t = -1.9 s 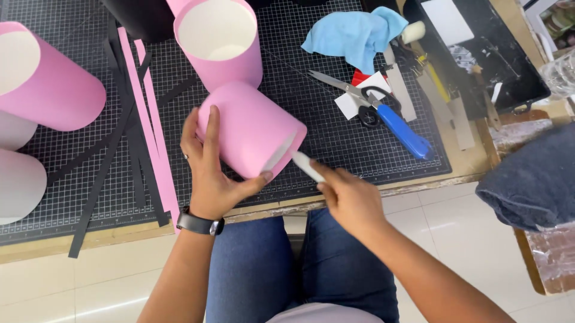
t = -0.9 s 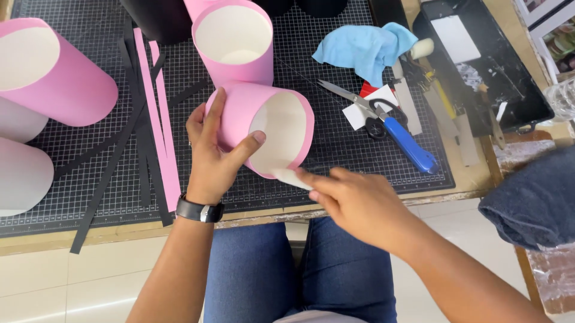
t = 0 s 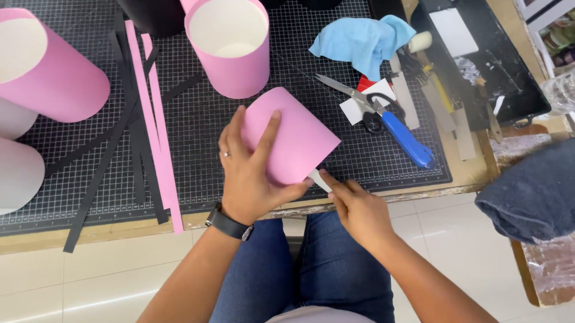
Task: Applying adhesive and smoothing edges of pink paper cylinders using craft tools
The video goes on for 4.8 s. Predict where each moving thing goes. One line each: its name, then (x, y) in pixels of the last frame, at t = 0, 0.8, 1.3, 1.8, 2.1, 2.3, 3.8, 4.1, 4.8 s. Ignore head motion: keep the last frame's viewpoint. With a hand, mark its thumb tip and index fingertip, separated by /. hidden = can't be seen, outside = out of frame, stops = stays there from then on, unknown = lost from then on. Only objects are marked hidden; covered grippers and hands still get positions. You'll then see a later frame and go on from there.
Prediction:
short pink paper cylinder: (287, 137) (285, 144) (283, 148) (278, 147) (282, 129) (284, 131) (270, 125) stops
white bone folder: (322, 182) (320, 187) (320, 190) (303, 202) (378, 148) (356, 150) (354, 164) stops
left hand: (313, 183)/(276, 116) (301, 199)/(264, 131) (293, 203)/(256, 138) (291, 205)/(252, 136) (259, 133)/(228, 110) (250, 124)/(236, 120) (293, 167)/(288, 162) (292, 166)/(286, 160) (298, 171)/(291, 147)
right hand: (333, 197)/(325, 172) (334, 203)/(327, 179) (334, 205)/(325, 183) (316, 219)/(305, 196) (378, 166)/(383, 133) (362, 167)/(361, 143) (303, 161)/(307, 155) (301, 158)/(303, 156) (299, 157)/(299, 153)

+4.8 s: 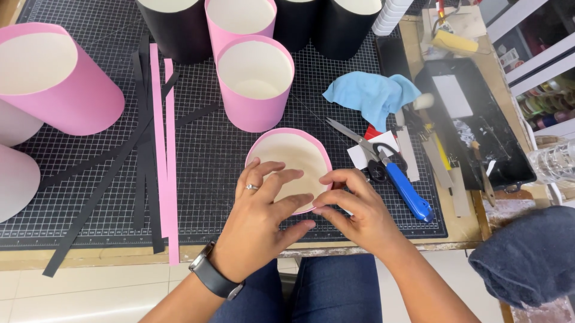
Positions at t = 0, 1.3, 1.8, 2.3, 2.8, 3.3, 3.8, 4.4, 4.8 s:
wooden-handled glue brush: (483, 175) (483, 175) (483, 175) (487, 173) (510, 176) (511, 145) (502, 117) (513, 132) (511, 141)
left hand: (314, 222)/(310, 198) (308, 203)/(324, 189) (309, 210)/(330, 190) (303, 213)/(332, 193) (298, 208)/(324, 192) (302, 213)/(328, 197) (302, 211)/(328, 190) (292, 207)/(319, 202) (287, 206)/(318, 195)
right hand: (315, 208)/(316, 205) (435, 175)/(440, 166) (474, 188)/(476, 182) (480, 183)/(501, 181) (510, 178)/(521, 175) (523, 126)/(526, 133) (514, 99)/(512, 106) (526, 118)/(528, 127) (525, 125)/(528, 133)

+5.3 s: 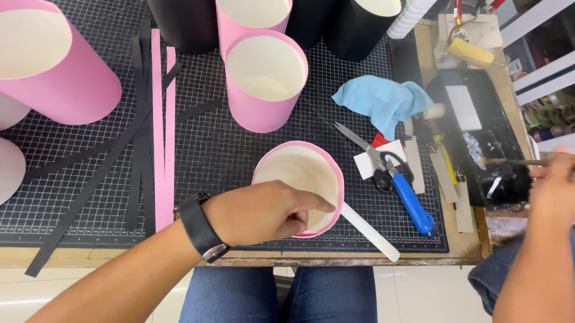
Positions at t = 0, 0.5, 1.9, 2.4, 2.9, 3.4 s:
short pink paper cylinder: (298, 187) (298, 186) (297, 188) (298, 193) (301, 200) (303, 200)
wooden-handled glue brush: (530, 162) (404, 242) (376, 226) (354, 224) (366, 237) (426, 258)
left hand: (296, 221)/(333, 211) (302, 211)/(336, 201) (302, 207)/(336, 188) (297, 199)/(334, 175) stops
right hand: (564, 154)/(550, 151) (426, 241)/(418, 233) (395, 214)/(388, 217) (377, 211)/(370, 216) (384, 222)/(378, 228) (438, 263)/(434, 244)

